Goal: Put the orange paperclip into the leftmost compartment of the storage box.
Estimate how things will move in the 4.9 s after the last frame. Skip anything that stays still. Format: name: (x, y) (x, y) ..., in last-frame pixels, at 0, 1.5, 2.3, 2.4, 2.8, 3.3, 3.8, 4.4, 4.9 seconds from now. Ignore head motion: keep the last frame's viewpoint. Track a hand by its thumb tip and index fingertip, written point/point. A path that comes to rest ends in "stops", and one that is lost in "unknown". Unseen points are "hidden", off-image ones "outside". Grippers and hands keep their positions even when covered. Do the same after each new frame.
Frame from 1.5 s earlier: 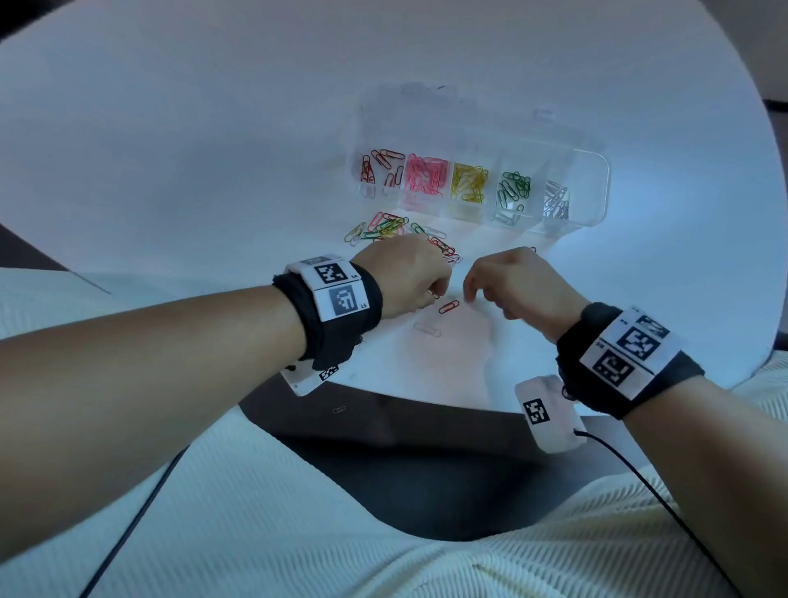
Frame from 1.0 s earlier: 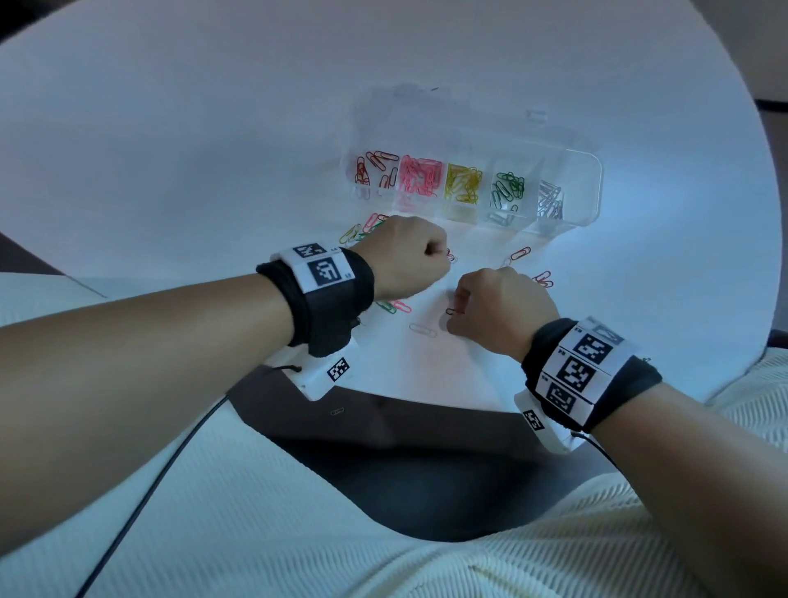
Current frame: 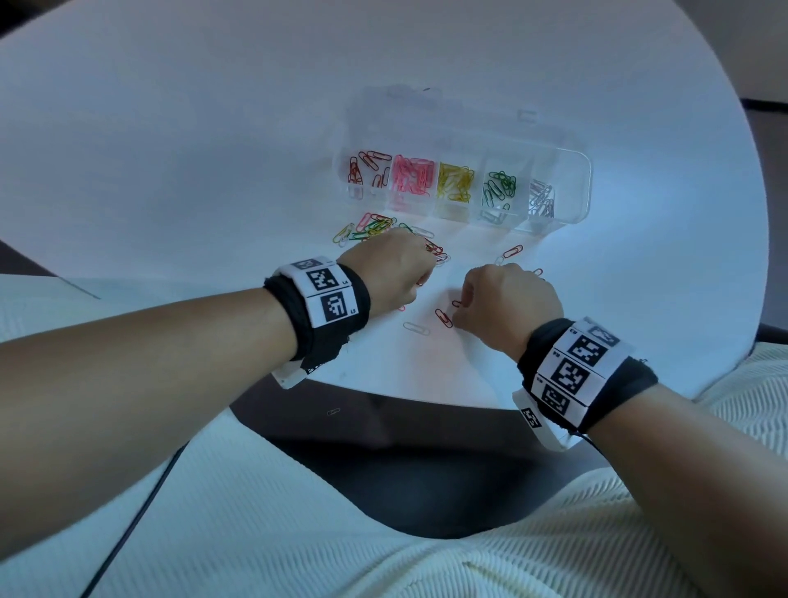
orange paperclip: (443, 317) (464, 304) hidden hidden hidden hidden hidden hidden hidden
left hand: (412, 277)/(418, 278) (445, 330)/(457, 329) (421, 307)/(441, 309) (421, 306)/(441, 309) (447, 266)/(467, 254) (397, 227)/(437, 236) (428, 247)/(434, 237) (431, 257)/(436, 248) (427, 247)/(419, 253)
right hand: (461, 309)/(472, 302) (456, 308)/(463, 300) (459, 300)/(479, 300) (484, 301)/(486, 315) (538, 239)/(524, 254) (509, 266)/(525, 263) (513, 247)/(532, 261) (503, 253)/(521, 257) (499, 251)/(524, 256)

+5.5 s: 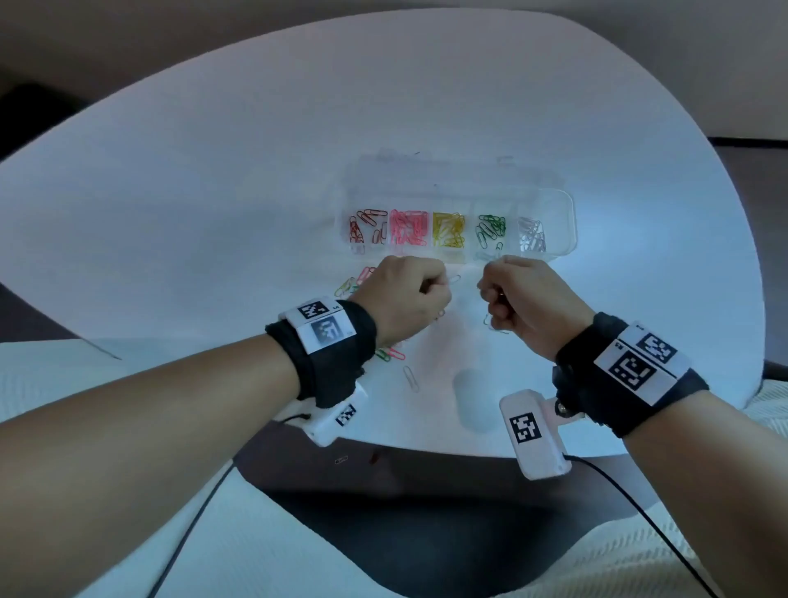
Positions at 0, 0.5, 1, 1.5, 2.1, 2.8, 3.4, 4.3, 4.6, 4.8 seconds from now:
orange paperclip: (525, 321) (525, 321) (525, 321) (525, 321) (514, 320) (504, 326) hidden hidden hidden hidden
left hand: (435, 288)/(430, 306) (331, 171)/(350, 184) (372, 180)/(364, 199) (421, 285)/(436, 274) (419, 310)/(444, 305) (434, 317)/(452, 302) (397, 278)/(406, 284) (413, 317)/(418, 314) (408, 316)/(405, 313) (406, 279)/(402, 295)
right hand: (486, 285)/(489, 282) (370, 161)/(372, 178) (510, 150)/(488, 165) (528, 325)/(524, 309) (518, 324)/(525, 323) (502, 328)/(518, 332) (525, 318)/(521, 309) (426, 287)/(431, 291) (457, 286)/(468, 297) (470, 298)/(485, 302)

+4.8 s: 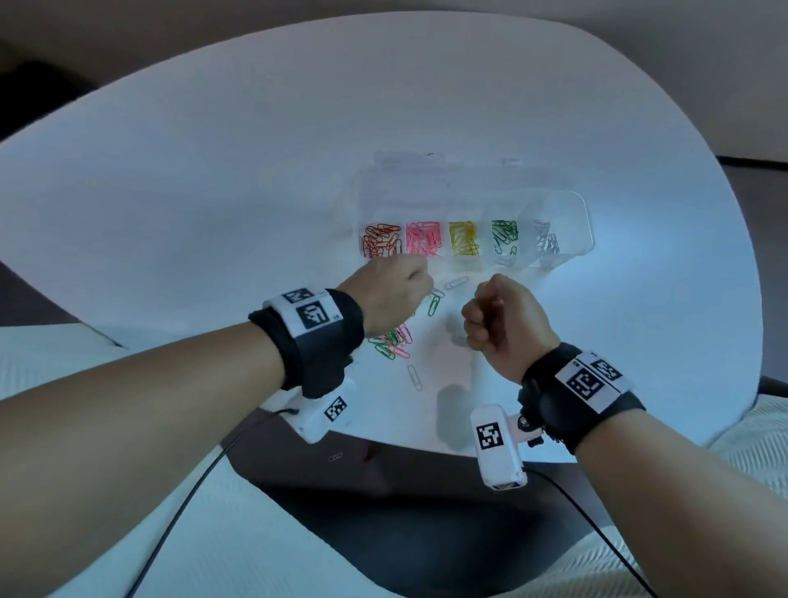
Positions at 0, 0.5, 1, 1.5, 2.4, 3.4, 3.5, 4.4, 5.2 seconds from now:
green paperclip: (433, 305) (433, 305) (433, 305) (433, 305) (433, 305) (440, 315) (439, 315) (465, 298) hidden
left hand: (417, 278)/(413, 294) (395, 247)/(404, 244) (367, 199)/(386, 220) (382, 197)/(394, 219) (420, 286)/(424, 287) (411, 305)/(418, 302) (421, 304)/(422, 300) (410, 234)/(432, 269) (369, 282)/(386, 275)
right hand: (480, 300)/(495, 305) (418, 291)/(418, 291) (429, 294)/(434, 298) (432, 234)/(452, 232) (453, 292)/(440, 300) (440, 321)/(454, 323) (447, 320)/(454, 321) (478, 260)/(463, 290) (424, 280)/(411, 266)

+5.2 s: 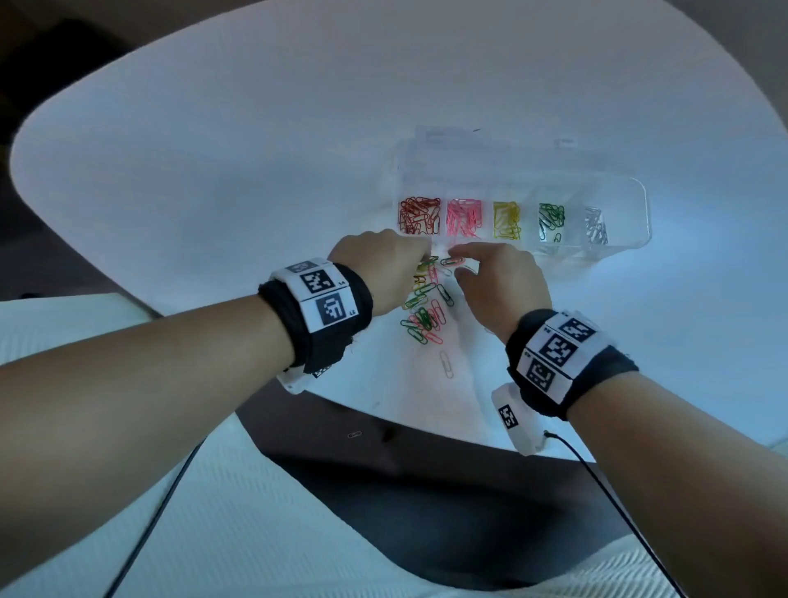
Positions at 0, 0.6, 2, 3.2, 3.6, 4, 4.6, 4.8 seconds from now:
left hand: (406, 263)/(423, 257) (430, 252)/(428, 249) (422, 272)/(418, 269) (412, 265)/(410, 273) (429, 248)/(416, 255) (467, 210)/(472, 263) (413, 152)/(426, 173) (409, 151)/(434, 173)
right hand: (463, 265)/(449, 249) (444, 305)/(448, 304) (498, 286)/(511, 299) (450, 253)/(452, 247) (465, 247)/(464, 256) (457, 242)/(452, 252) (531, 131)/(485, 167) (547, 143)/(492, 171)

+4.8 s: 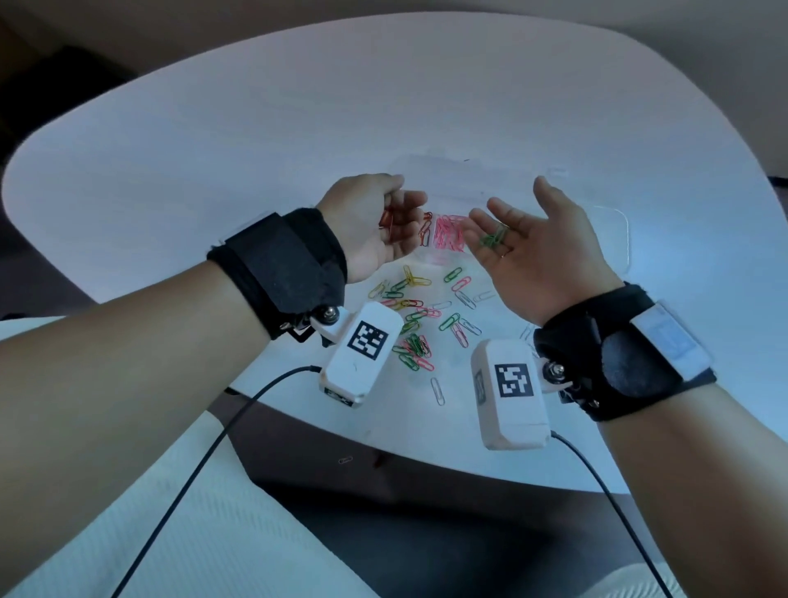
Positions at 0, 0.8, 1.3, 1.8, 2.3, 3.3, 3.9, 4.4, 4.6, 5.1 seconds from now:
green paperclip: (495, 237) (552, 243) hidden hidden hidden hidden hidden hidden hidden hidden
left hand: (400, 183)/(425, 205) (420, 164)/(425, 172) (448, 308)/(457, 308) (431, 332)/(439, 324) (433, 337)/(435, 343) (417, 347)/(413, 337) (413, 321)/(419, 308) (423, 321)/(416, 322) (443, 305)/(417, 315) (419, 320)/(418, 322)
right hand: (533, 178)/(481, 202) (601, 174)/(564, 199) (543, 254)/(533, 261) (423, 364)/(424, 363) (455, 364)/(472, 369) (493, 341)/(504, 342) (479, 336)/(486, 350) (509, 326)/(537, 336) (507, 326)/(534, 340) (499, 318)/(511, 320)

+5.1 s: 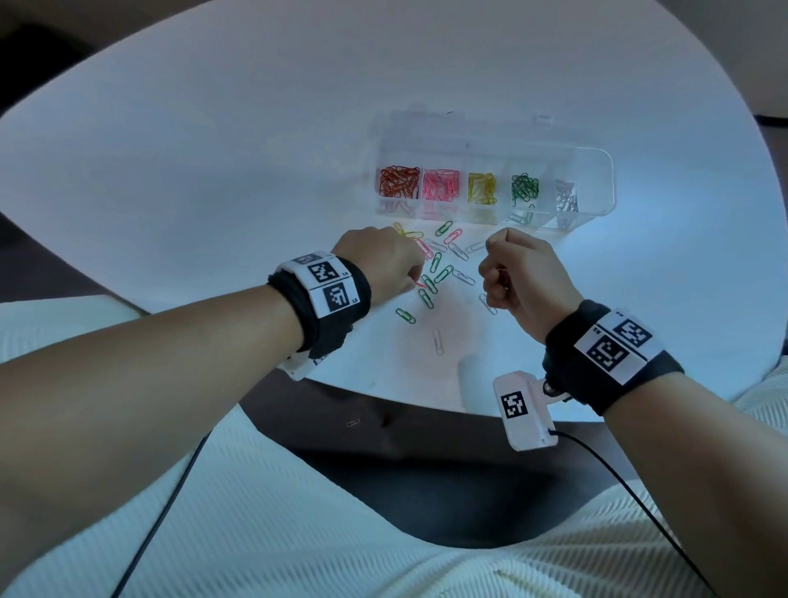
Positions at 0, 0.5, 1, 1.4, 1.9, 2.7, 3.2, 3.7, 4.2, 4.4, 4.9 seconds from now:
bunch of pink paperclips: hidden (403, 156) (421, 128) (401, 177) (411, 171) hidden hidden hidden hidden hidden hidden
bunch of pink paperclips: hidden hidden hidden (494, 194) (446, 182) hidden hidden hidden hidden hidden hidden
silver paperclip: (475, 247) hidden hidden hidden hidden (481, 247) (510, 269) hidden hidden hidden hidden
left hand: (414, 273)/(413, 276) (398, 154)/(382, 157) (446, 97)/(413, 128) (417, 156)/(439, 157) (430, 109)/(437, 141) (442, 253)/(463, 244) (433, 249)/(438, 252) (421, 253)/(473, 248) (440, 323)/(447, 334) (432, 345)/(442, 342) (444, 330)/(445, 324)
right hand: (491, 263)/(502, 262) (424, 245)/(424, 242) (463, 238)/(490, 244) (500, 126)/(456, 147) (505, 90)/(456, 145) (486, 249)/(472, 252) (504, 258)/(492, 262) (463, 275)/(459, 272) (475, 266)/(480, 265) (483, 273)/(481, 264) (473, 267)/(480, 267)

